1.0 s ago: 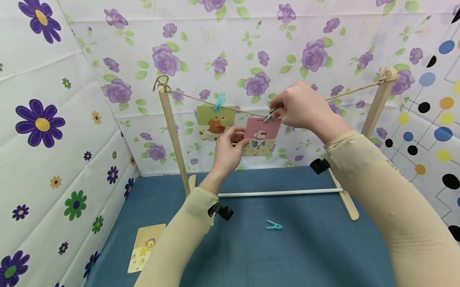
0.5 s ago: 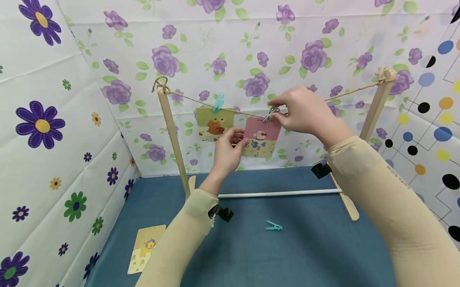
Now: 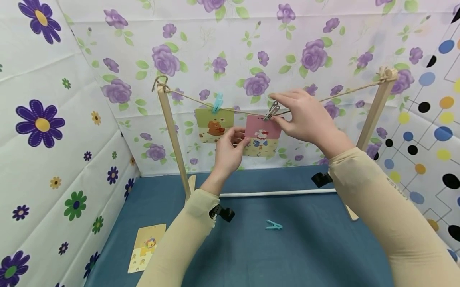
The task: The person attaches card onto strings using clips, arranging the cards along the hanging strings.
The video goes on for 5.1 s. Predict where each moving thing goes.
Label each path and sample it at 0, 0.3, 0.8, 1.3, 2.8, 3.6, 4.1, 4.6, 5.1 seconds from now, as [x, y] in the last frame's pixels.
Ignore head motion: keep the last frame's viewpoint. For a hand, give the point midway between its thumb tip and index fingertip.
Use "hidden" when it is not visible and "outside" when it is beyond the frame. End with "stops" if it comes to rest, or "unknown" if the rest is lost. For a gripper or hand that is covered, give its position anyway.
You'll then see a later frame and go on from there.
left hand: [246, 134] [245, 134] [245, 136] [242, 149] [211, 204] [175, 220] [166, 228] [162, 233] [160, 234]
right hand: [268, 109] [269, 110] [276, 109] [285, 128] [273, 215] [265, 219] [264, 221] stops

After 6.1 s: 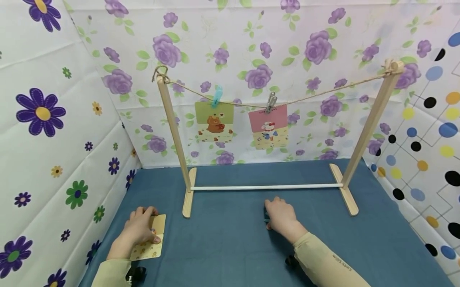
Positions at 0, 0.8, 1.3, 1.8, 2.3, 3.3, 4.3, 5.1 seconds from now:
left hand: [160, 224] [160, 223] [160, 219] [159, 217] [155, 216] [148, 215] [150, 222] [150, 223]

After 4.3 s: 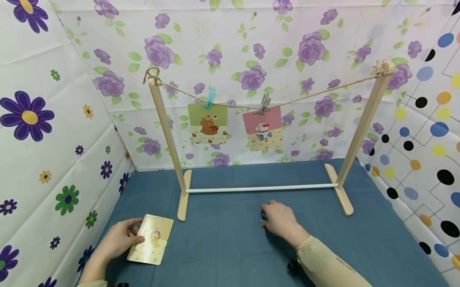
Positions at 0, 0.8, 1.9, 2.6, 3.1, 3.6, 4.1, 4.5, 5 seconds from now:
yellow cartoon lion card: [151, 239] [151, 239] [154, 235] [168, 225] [173, 221] [176, 219] [183, 215] [189, 210] [194, 206]
turquoise plastic clothespin: [264, 218] [265, 215] [272, 211] [287, 207] [290, 208] [291, 205] [295, 199] [300, 192] [303, 185]
left hand: [144, 226] [144, 227] [146, 224] [159, 219] [163, 217] [167, 215] [174, 211] [179, 207] [185, 204]
right hand: [258, 218] [260, 217] [264, 210] [278, 205] [283, 203] [286, 201] [290, 194] [296, 188] [299, 183]

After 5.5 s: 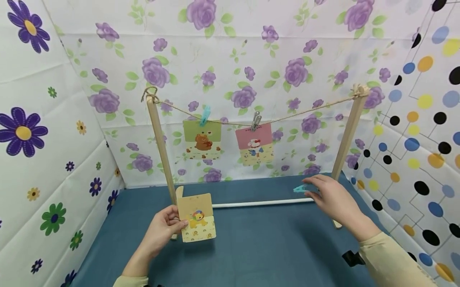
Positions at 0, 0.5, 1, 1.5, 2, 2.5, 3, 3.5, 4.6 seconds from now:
yellow cartoon lion card: [196, 218] [213, 212] [226, 204] [234, 196] [247, 186] [257, 181] [262, 176] [271, 167] [289, 152]
turquoise plastic clothespin: [302, 189] [307, 179] [311, 175] [313, 169] [317, 165] [321, 160] [323, 156] [326, 146] [333, 126]
left hand: [186, 216] [201, 210] [215, 203] [222, 194] [235, 184] [243, 180] [249, 175] [258, 167] [274, 153]
right hand: [299, 188] [304, 178] [309, 173] [314, 167] [318, 161] [324, 157] [324, 153] [327, 143] [337, 121]

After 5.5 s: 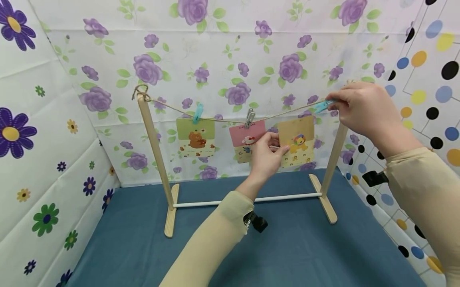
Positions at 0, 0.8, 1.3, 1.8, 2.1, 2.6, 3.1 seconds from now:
turquoise plastic clothespin: [323, 106] [314, 102] [313, 103] [314, 108] [314, 111] [313, 114] [314, 115]
right hand: [324, 103] [317, 96] [315, 99] [314, 103] [313, 107] [311, 112] [310, 114]

